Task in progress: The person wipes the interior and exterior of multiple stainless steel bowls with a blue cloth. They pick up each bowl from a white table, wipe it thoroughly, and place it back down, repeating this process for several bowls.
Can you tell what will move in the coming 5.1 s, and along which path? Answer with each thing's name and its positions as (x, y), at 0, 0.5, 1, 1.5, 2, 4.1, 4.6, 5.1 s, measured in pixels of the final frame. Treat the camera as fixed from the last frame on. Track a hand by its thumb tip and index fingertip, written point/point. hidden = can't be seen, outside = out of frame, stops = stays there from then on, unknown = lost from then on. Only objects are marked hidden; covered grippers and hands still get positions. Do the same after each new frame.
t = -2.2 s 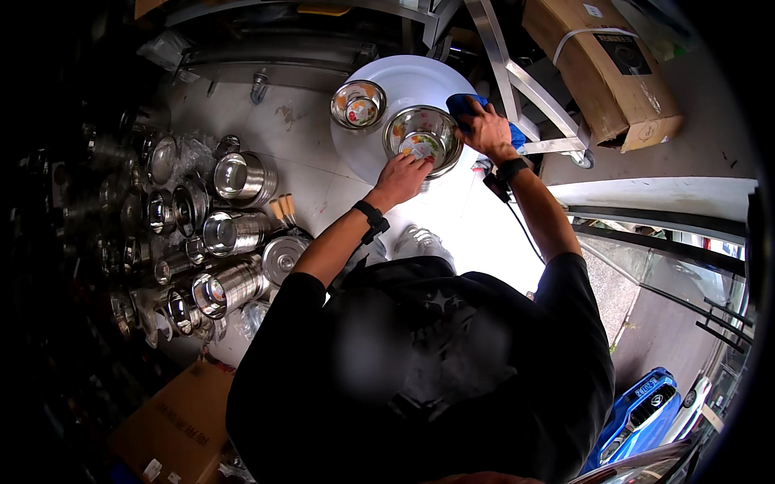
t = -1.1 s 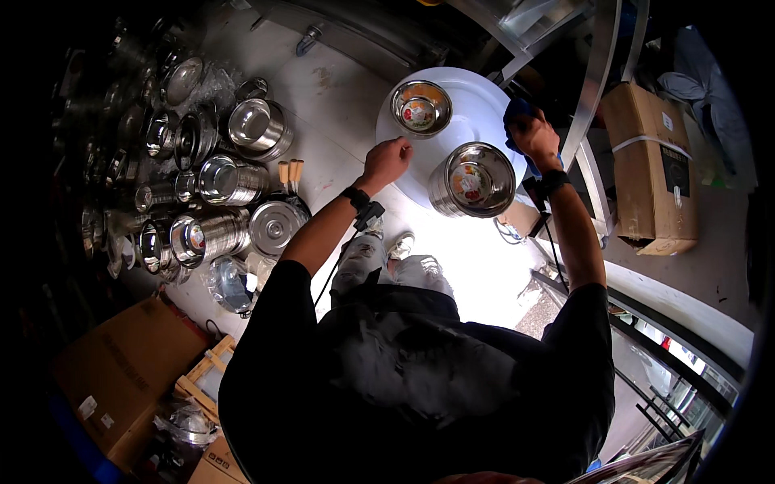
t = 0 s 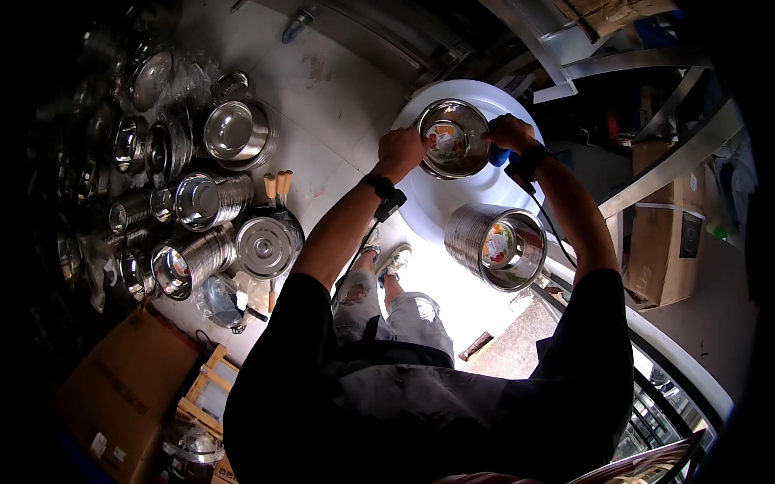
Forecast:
blue cloth: (500, 154) (524, 180) (494, 228) (427, 263) (443, 273) (468, 280) (463, 228) (414, 270)
stainless steel bowl with sticker: (453, 139) (449, 142) (388, 205) (411, 276) (427, 291) (415, 277) (422, 266) (419, 273)
left hand: (430, 140)/(415, 144) (388, 133)/(383, 125) (342, 203)/(355, 185) (386, 264)/(386, 222) (401, 277)/(408, 237) (401, 269)/(404, 224) (396, 247)/(405, 231) (406, 276)/(406, 229)
right hand: (483, 137)/(494, 134) (500, 144)/(498, 137) (490, 242)/(515, 200) (395, 286)/(385, 255) (403, 296)/(406, 262) (430, 279)/(436, 265) (437, 254)/(425, 235) (423, 280)/(416, 252)

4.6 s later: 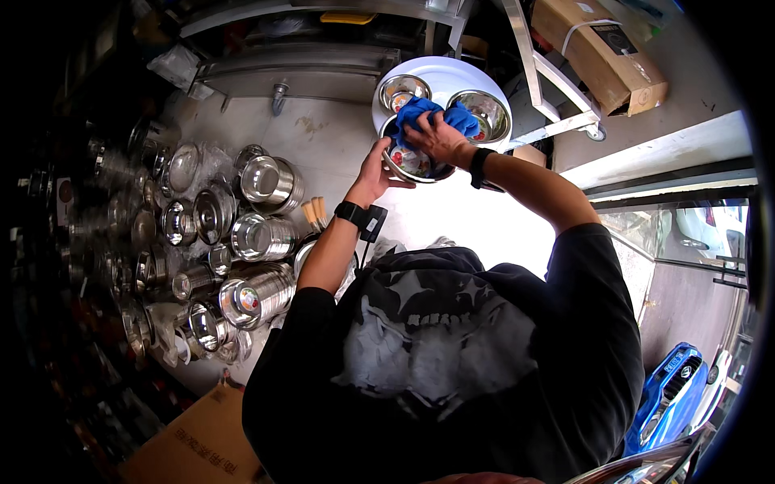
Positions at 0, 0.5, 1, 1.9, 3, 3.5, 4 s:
blue cloth: (430, 117) (421, 169) (442, 154) (442, 145) (447, 152) (412, 101) (439, 129)
stainless steel bowl with sticker: (417, 150) (411, 144) (379, 132) (397, 145) (400, 135) (388, 112) (391, 128)
left hand: (388, 138)/(396, 140) (404, 151)/(388, 124) (346, 147)/(369, 137) (390, 157)/(385, 157) (372, 134)/(379, 138) (370, 113)/(388, 104) (347, 124)/(369, 120)
right hand: (426, 144)/(411, 137) (429, 170)/(417, 159) (432, 130)/(436, 123) (442, 116)/(442, 114) (441, 123)/(426, 130) (403, 124)/(423, 92) (438, 123)/(452, 109)

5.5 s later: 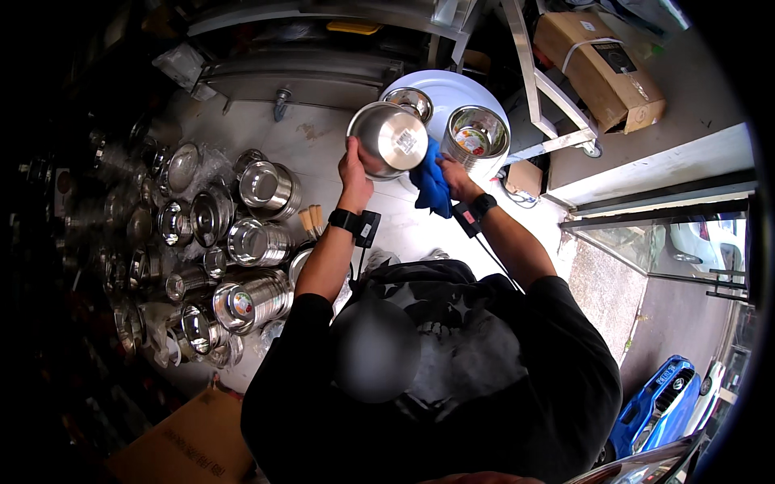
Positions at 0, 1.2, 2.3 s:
blue cloth: (430, 179) (539, 108) (521, 119)
stainless steel bowl with sticker: (387, 140) (478, 117) (474, 133)
left hand: (348, 137)/(361, 137) (478, 147)/(480, 140) (483, 170)/(476, 157)
right hand: (431, 158)/(426, 153) (501, 109)/(513, 108) (503, 109)/(512, 111)

